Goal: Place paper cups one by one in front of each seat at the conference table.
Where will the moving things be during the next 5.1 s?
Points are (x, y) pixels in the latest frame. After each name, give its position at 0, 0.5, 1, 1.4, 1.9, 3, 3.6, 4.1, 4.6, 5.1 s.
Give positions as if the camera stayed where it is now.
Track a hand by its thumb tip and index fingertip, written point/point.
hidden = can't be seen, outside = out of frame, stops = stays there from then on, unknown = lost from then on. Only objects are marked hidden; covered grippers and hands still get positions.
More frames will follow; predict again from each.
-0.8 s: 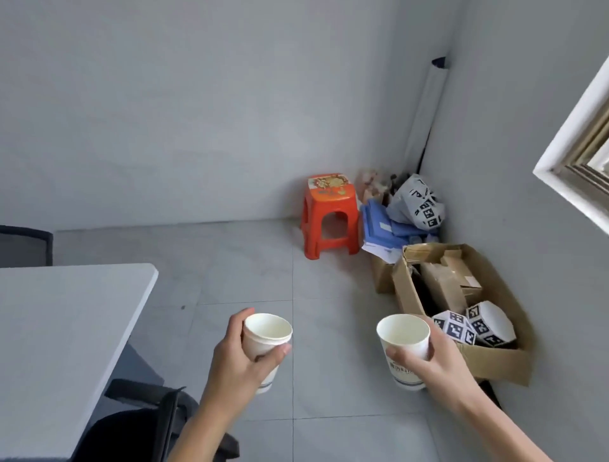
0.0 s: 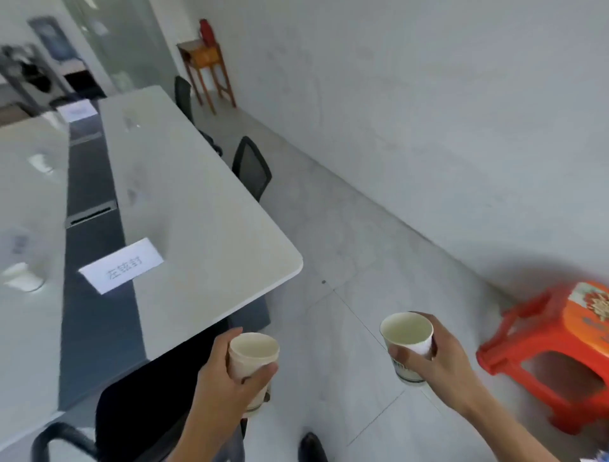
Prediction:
white paper cup: (408, 345) (296, 229) (219, 202) (177, 216) (176, 225) stops
white paper cup: (254, 347) (178, 227) (146, 214) (128, 238) (119, 233) (304, 124) (295, 73) (267, 55) (239, 50) (193, 66)
white paper cup: (251, 373) (191, 263) (156, 242) (141, 258) (133, 253) (301, 146) (290, 107) (263, 89) (228, 85) (187, 94)
left hand: (275, 370)/(250, 334) (208, 255)/(180, 239) (169, 234)/(137, 230) (156, 250)/(124, 253) (146, 246)/(116, 249) (319, 148)/(302, 136) (303, 110)/(293, 99) (271, 90)/(261, 85) (235, 83)/(222, 84) (191, 89)/(176, 96)
right hand: (393, 354)/(401, 322) (282, 234)/(286, 218) (210, 204)/(212, 195) (173, 221)/(175, 208) (173, 233)/(173, 215) (313, 152)/(313, 150) (301, 95)/(298, 98) (276, 73)/(273, 77) (240, 68)/(237, 69) (193, 80)/(190, 86)

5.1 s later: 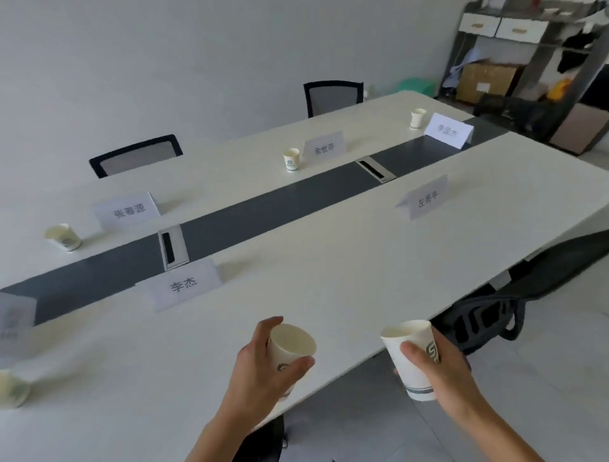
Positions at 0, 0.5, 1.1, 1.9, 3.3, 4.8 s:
white paper cup: (413, 359) (315, 243) (234, 230) (230, 212) hidden hidden
white paper cup: (288, 355) (250, 299) (197, 307) (237, 242) outside outside
left hand: (309, 363)/(284, 321) (268, 292)/(234, 280) (215, 300)/(186, 296) (255, 247)/(232, 231) outside (584, 145)/(578, 143)
right hand: (399, 350)/(397, 335) (309, 250)/(308, 246) (233, 247)/(239, 230) (272, 231)/(272, 235) outside outside

